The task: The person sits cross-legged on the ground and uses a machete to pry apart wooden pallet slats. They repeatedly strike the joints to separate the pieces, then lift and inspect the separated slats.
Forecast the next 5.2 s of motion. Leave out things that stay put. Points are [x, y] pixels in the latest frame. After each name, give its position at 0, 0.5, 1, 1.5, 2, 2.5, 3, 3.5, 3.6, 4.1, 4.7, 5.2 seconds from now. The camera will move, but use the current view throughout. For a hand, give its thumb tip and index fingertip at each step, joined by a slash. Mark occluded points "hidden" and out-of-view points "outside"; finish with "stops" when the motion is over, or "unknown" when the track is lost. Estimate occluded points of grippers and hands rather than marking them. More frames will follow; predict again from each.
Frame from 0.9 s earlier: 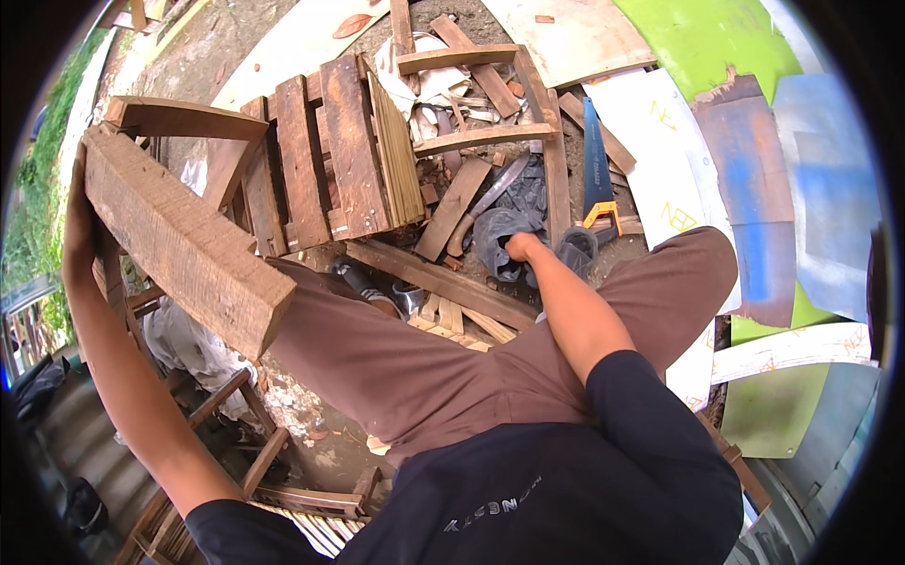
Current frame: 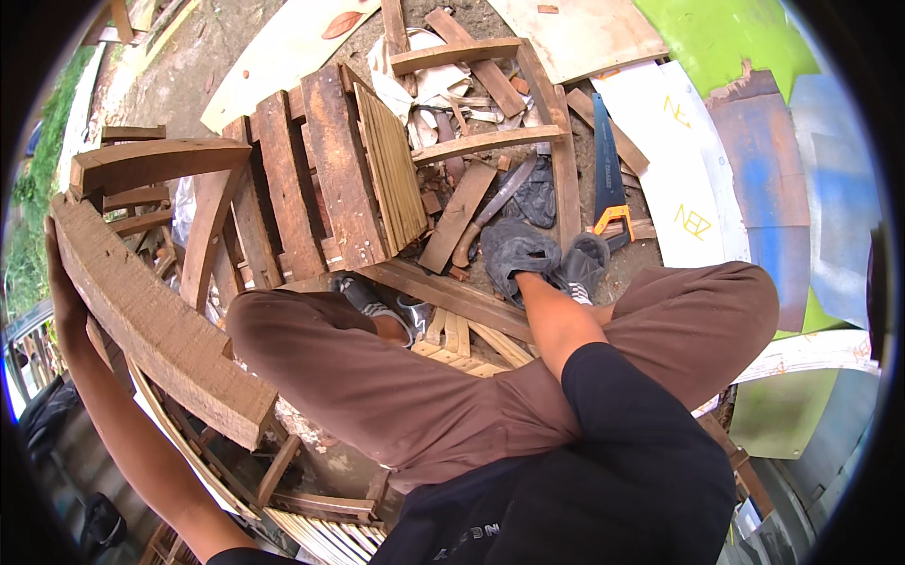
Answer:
wooden frame with a wide plank: [158, 322] [189, 242] [195, 218] [224, 199] [218, 184] [202, 217] [187, 242] [191, 239] [198, 232] [212, 170] [212, 156] [217, 156]
small metal nail: hidden hidden [553, 240] hidden hidden hidden [491, 201] [490, 161] [482, 145] [56, 205] [58, 203] [56, 215]
left hand: [49, 231]/[68, 212] [58, 195]/[90, 175] [67, 175]/[103, 155] [78, 169]/[112, 161] [82, 161]/[113, 170] [77, 171]/[111, 187] [72, 185]/[104, 192] [73, 182]/[108, 192] [73, 180]/[109, 196] [77, 157]/[122, 183] [79, 150]/[122, 174] [81, 154]/[123, 163]
right hand: [493, 242]/[500, 236] [528, 257]/[530, 251] [549, 231]/[540, 237] [550, 219]/[547, 223] [537, 220]/[542, 220] [513, 224]/[518, 222] [500, 204]/[501, 198] [482, 167]/[479, 156] [468, 149]/[464, 137] [50, 192]/[47, 178] [50, 197]/[47, 191] [50, 210]/[46, 202]

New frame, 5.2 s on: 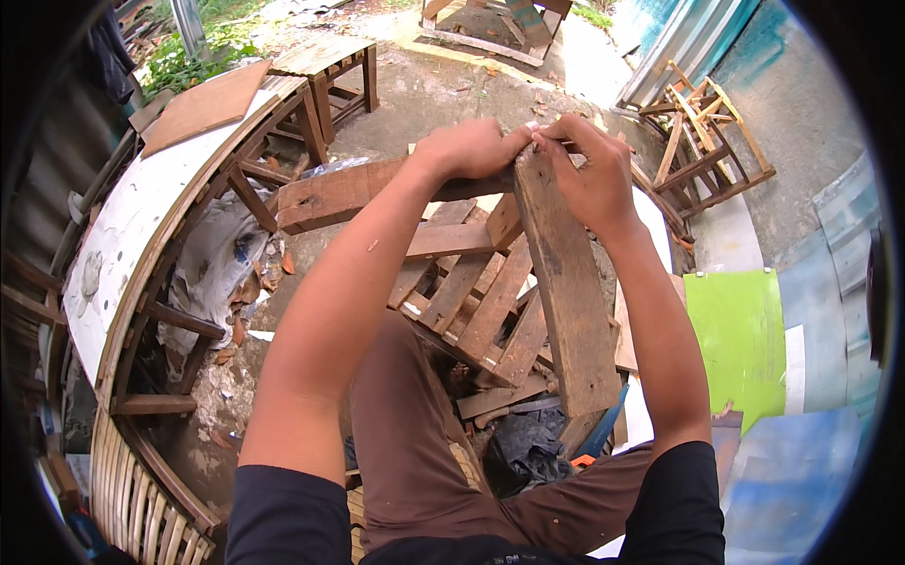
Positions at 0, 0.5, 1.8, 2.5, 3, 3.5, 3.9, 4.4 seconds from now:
wooden frame with a wide plank: [560, 268] [559, 268] [560, 272] [570, 275] [570, 272] [547, 280] [468, 279] [344, 242]
small metal nail: [536, 144] [534, 143] [535, 150] [541, 150] [543, 149] [522, 148] [468, 119] hidden
left hand: [532, 133]/[491, 157] [529, 132]/[488, 155] [532, 140]/[490, 161] [539, 136]/[493, 156] [540, 138]/[499, 150] [528, 135]/[477, 154] [493, 114]/[459, 147] [412, 79]/[405, 101]
right hand: [541, 137]/[551, 134] [538, 132]/[550, 130] [541, 140]/[544, 135] [554, 149]/[548, 139] [569, 164]/[545, 134] [631, 187]/[626, 144] [608, 382]/[604, 379] [530, 439]/[529, 437]

